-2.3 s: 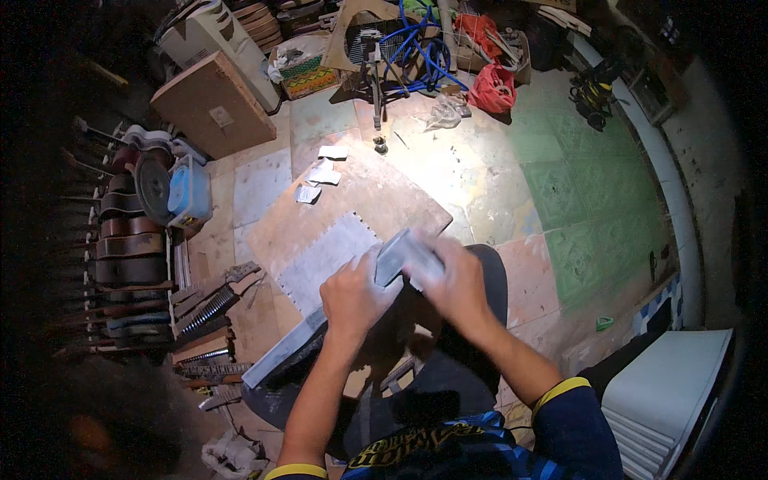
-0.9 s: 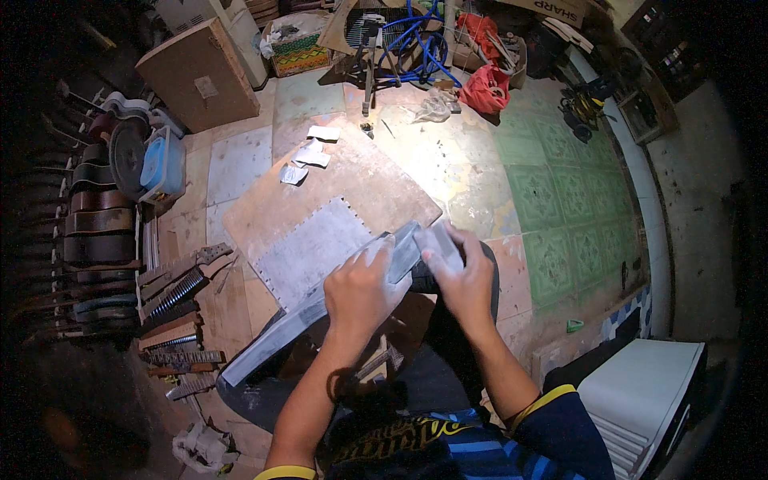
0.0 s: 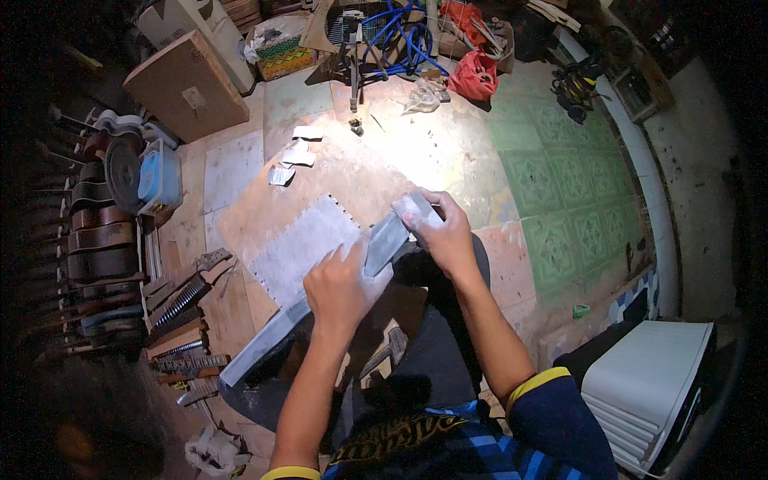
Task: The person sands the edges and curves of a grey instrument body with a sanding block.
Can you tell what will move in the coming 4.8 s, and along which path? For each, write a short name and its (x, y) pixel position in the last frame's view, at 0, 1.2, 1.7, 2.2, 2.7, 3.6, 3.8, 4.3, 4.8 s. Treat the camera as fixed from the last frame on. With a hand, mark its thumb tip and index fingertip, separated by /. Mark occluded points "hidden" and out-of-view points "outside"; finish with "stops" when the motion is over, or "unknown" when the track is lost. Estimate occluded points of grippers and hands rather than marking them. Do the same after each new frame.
grey guitar body: (330, 288) (321, 300) (317, 300) (305, 307) (311, 305) (300, 298) (298, 297) (298, 290) (314, 273)
sanding block wrapped in sandpaper: (416, 212) (421, 212) (417, 210) (389, 260) (383, 280) (388, 239) (370, 257) (396, 214) (384, 206)
left hand: (384, 269)/(366, 233) (391, 270)/(372, 238) (383, 266)/(367, 237) (369, 271)/(348, 242) (378, 270)/(354, 246) (363, 252)/(337, 230) (359, 251)/(333, 231) (353, 243)/(323, 218) (340, 240)/(313, 214)
right hand: (408, 221)/(423, 198) (404, 224)/(419, 199) (398, 228)/(415, 202) (383, 254)/(392, 222) (386, 272)/(395, 239) (380, 247)/(396, 216) (368, 254)/(382, 222) (373, 223)/(404, 201) (370, 216)/(394, 187)

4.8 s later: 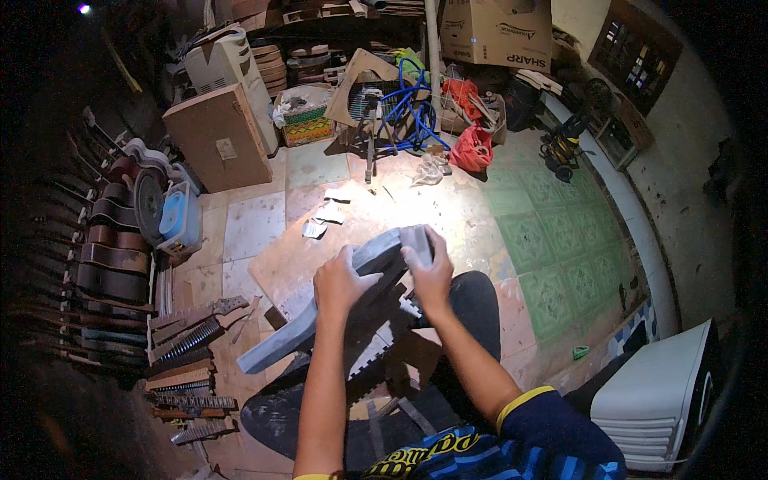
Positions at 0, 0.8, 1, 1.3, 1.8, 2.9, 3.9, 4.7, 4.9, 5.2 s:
grey guitar body: (352, 302) (339, 320) (335, 322) (336, 323) (336, 324) (334, 319) (343, 318) (335, 324) (341, 318) (346, 315)
sanding block wrapped in sandpaper: (415, 246) (407, 242) (388, 264) (407, 251) (414, 253) (417, 244) (424, 245) stops
left hand: (377, 275)/(354, 253) (373, 280)/(365, 271) (366, 277)/(364, 271) (375, 280)/(366, 270) (381, 287)/(365, 273) (381, 295)/(360, 273) (434, 287)/(412, 253) (415, 308)/(367, 276) (355, 342)/(312, 321) (307, 361)/(263, 348)
right hand: (404, 253)/(422, 232) (400, 260)/(396, 231) (396, 272)/(385, 243) (403, 267)/(394, 239) (411, 270)/(403, 239) (413, 257)/(416, 231) (418, 250)/(429, 225) stops

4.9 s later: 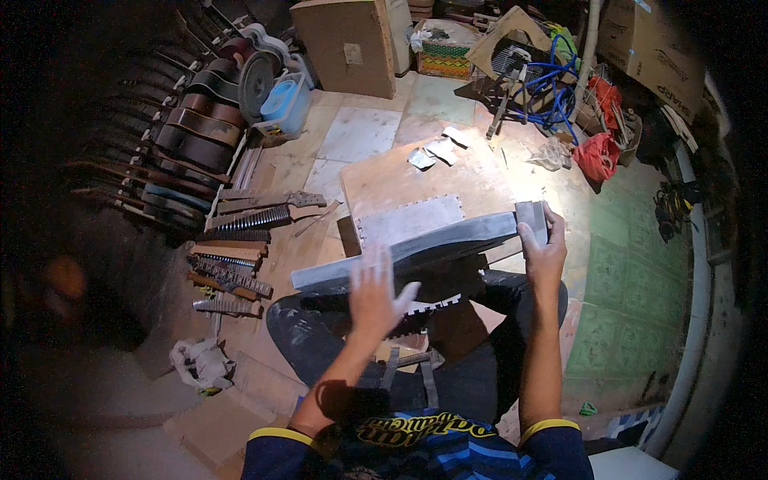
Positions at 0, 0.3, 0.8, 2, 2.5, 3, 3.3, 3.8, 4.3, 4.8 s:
grey guitar body: (414, 258) (421, 257) (430, 251) (445, 232) (470, 234) (458, 243) (460, 244) (458, 248) (463, 255) (457, 250)
sanding block wrapped in sandpaper: (532, 223) (532, 225) (523, 221) (495, 235) (546, 218) (502, 239) (507, 246) (498, 235) (507, 210) (503, 229)
left hand: (415, 287)/(385, 247) (361, 284)/(323, 254) (479, 255)/(465, 211) (419, 228)/(401, 192) (473, 228)/(463, 188) (465, 235)/(462, 212) (470, 235)/(472, 217) (464, 230)/(464, 219) (466, 233)/(466, 218) (472, 239)/(467, 216)
right hand: (523, 226)/(542, 206) (522, 227)/(541, 209) (524, 219)/(533, 209) (497, 231)/(497, 227) (540, 216)/(555, 201) (494, 243)/(511, 210) (493, 251)/(515, 218) (491, 248)/(509, 214) (498, 231)/(515, 200) (500, 239)/(519, 211)

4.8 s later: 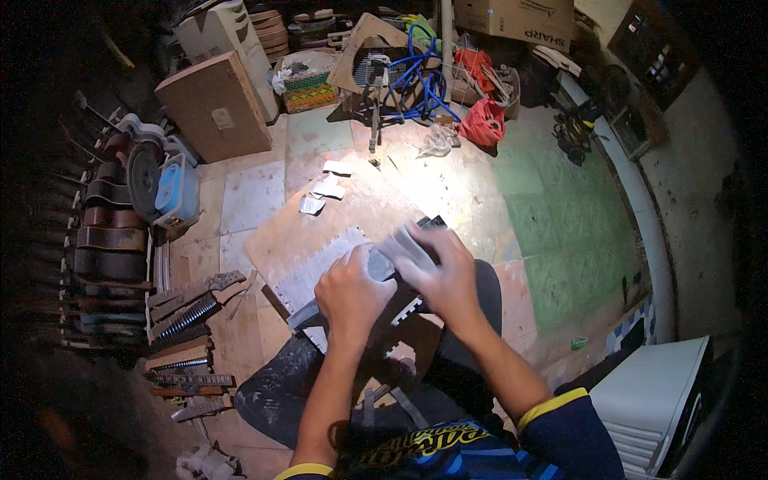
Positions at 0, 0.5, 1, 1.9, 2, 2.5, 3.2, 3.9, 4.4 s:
grey guitar body: (374, 286) (381, 286) (385, 291) (381, 288) (379, 288) (382, 285) (386, 280) (383, 276) (401, 274)
sanding block wrapped in sandpaper: (407, 252) (420, 269) (414, 248) (411, 266) (415, 271) (417, 271) (463, 300) (449, 309) (451, 298)
left hand: (384, 270)/(371, 251) (390, 276)/(373, 253) (396, 276)/(373, 254) (379, 275)/(374, 259) (379, 275)/(371, 259) (378, 271)/(371, 253) (383, 268)/(376, 241) (372, 280)/(381, 262) (398, 272)/(403, 248)
right hand: (408, 263)/(417, 228) (406, 268)/(416, 234) (411, 267)/(424, 233) (407, 286)/(415, 251) (403, 282)/(411, 246) (406, 276)/(417, 243) (458, 308)/(465, 280) (456, 306)/(449, 288) (469, 288)/(442, 273)

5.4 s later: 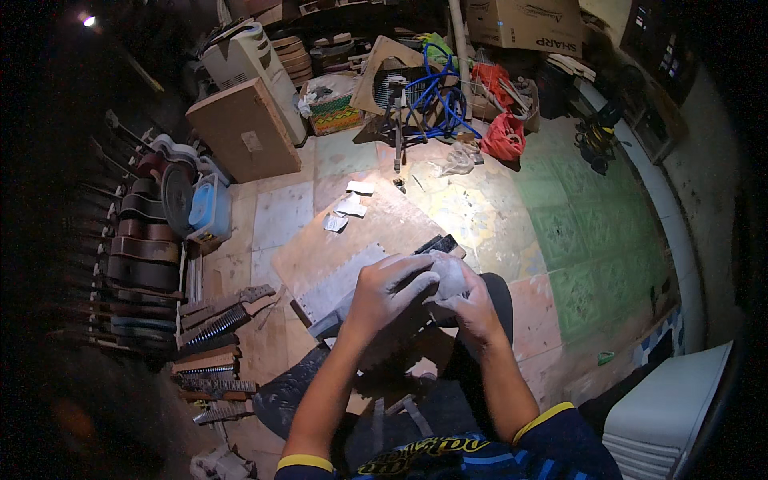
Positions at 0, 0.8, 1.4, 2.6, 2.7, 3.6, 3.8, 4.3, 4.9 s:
grey guitar body: (384, 302) (379, 310) (374, 307) (368, 308) (367, 307) (370, 309) (372, 311) (382, 305) (391, 302)
sanding block wrapped in sandpaper: (448, 281) (450, 277) (453, 291) (417, 274) (415, 261) (415, 264) (412, 271) (421, 289) (411, 283)
left hand: (432, 279)/(429, 261) (427, 269)/(421, 250) (431, 283)/(409, 242) (394, 288)/(388, 269) (397, 288)/(390, 268) (394, 290)/(393, 275) (392, 287)/(390, 271) (396, 292)/(384, 270) (387, 289)/(378, 270)
right hand: (440, 291)/(437, 255) (480, 268)/(448, 249) (477, 266)/(437, 259) (406, 286)/(417, 250) (407, 280)/(419, 246) (412, 289)/(418, 253) (407, 290)/(416, 250) (409, 297)/(420, 262) (401, 290)/(409, 256)

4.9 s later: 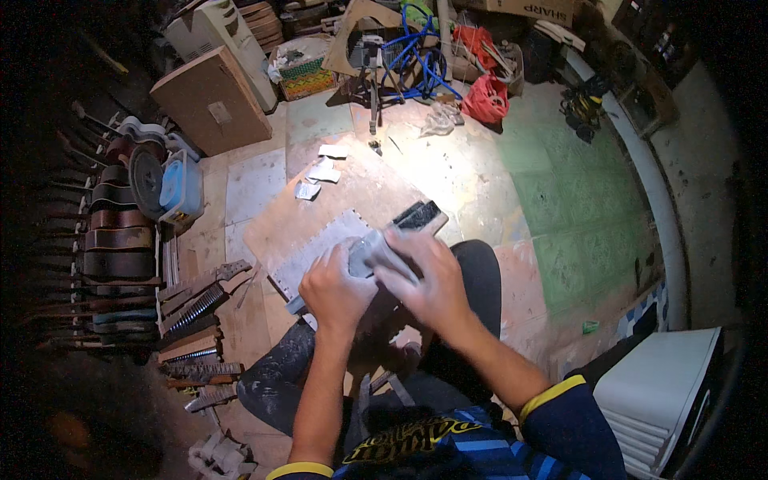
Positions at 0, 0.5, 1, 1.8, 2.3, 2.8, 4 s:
grey guitar body: (370, 276) (372, 262) (374, 259) (374, 273) (371, 276) (359, 280) (351, 281)
sanding block wrapped in sandpaper: (391, 257) (450, 290) (441, 301) (448, 291) (448, 293) (417, 281) (412, 266)
left hand: (365, 262)/(354, 242) (364, 254)/(349, 222) (352, 260)/(346, 236) (366, 282)/(379, 265) (376, 291)/(386, 276) (392, 290)/(370, 260) (380, 278)/(376, 257)
right hand: (380, 265)/(387, 226) (437, 299)/(448, 268) (432, 310)/(438, 279) (444, 290)/(445, 265) (460, 283)/(441, 264) (411, 294)/(423, 257) (411, 294)/(411, 247)

